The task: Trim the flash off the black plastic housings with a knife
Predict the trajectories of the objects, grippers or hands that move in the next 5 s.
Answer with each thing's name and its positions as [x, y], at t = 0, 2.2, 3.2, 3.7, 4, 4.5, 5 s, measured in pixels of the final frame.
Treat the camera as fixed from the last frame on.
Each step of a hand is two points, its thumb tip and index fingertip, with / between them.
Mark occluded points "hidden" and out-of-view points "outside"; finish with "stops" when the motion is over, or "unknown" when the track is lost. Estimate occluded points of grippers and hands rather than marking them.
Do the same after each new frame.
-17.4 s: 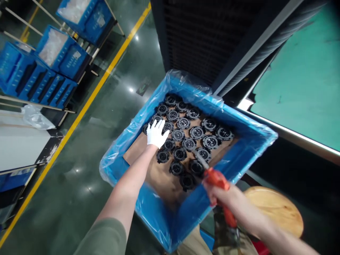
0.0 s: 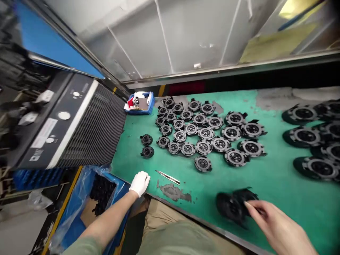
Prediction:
silver utility knife: [168, 177] [168, 177] [168, 177] [168, 177] [168, 173] [169, 175] [170, 185]
round black plastic housing: [148, 152] [148, 152] [148, 152] [150, 149] [145, 162] [148, 174] [157, 177]
round black plastic housing: [229, 207] [201, 187] stops
round black plastic housing: [245, 200] [227, 181] hidden hidden hidden hidden hidden
left hand: [151, 177]/[149, 173] [147, 174]/[146, 176] [151, 170]/[153, 169] [159, 151]/[151, 141] [155, 166]/[147, 149] [158, 181]/[152, 160] [164, 188]/[164, 166]

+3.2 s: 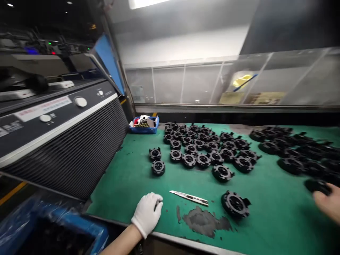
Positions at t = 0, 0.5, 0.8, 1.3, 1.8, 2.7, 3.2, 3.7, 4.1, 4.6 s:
silver utility knife: [190, 198] [190, 198] [186, 196] [190, 197] [200, 206] [190, 211] [191, 207] [190, 203] [189, 205] [200, 209]
round black plastic housing: [158, 168] [158, 166] [158, 179] [165, 195] [178, 200] [179, 203] [179, 203] [178, 199] [178, 200] [175, 203]
left hand: [156, 202]/[158, 201] [165, 173]/[156, 160] [165, 191]/[153, 168] [172, 216]/[161, 181] [185, 227]/[177, 189] [189, 226]/[179, 196] [188, 226]/[179, 194] [193, 222]/[170, 183] [184, 219]/[176, 183] [186, 235]/[175, 188]

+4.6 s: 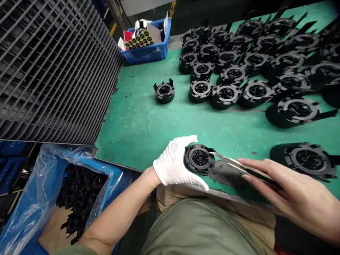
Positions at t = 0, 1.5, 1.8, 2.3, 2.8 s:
silver utility knife: [244, 169] [249, 157] [231, 158] [227, 158] [227, 158]
round black plastic housing: [199, 159] [209, 163] [206, 163] [208, 165] [209, 164]
left hand: [209, 186]/[197, 136] [216, 186]/[218, 142] [210, 192]/[212, 146] [217, 194]/[214, 151] [222, 190]/[213, 159]
right hand: [247, 179]/[238, 163] [261, 167]/[244, 149] [248, 164]/[230, 153] [246, 159]/[227, 154] [244, 159]/[226, 154]

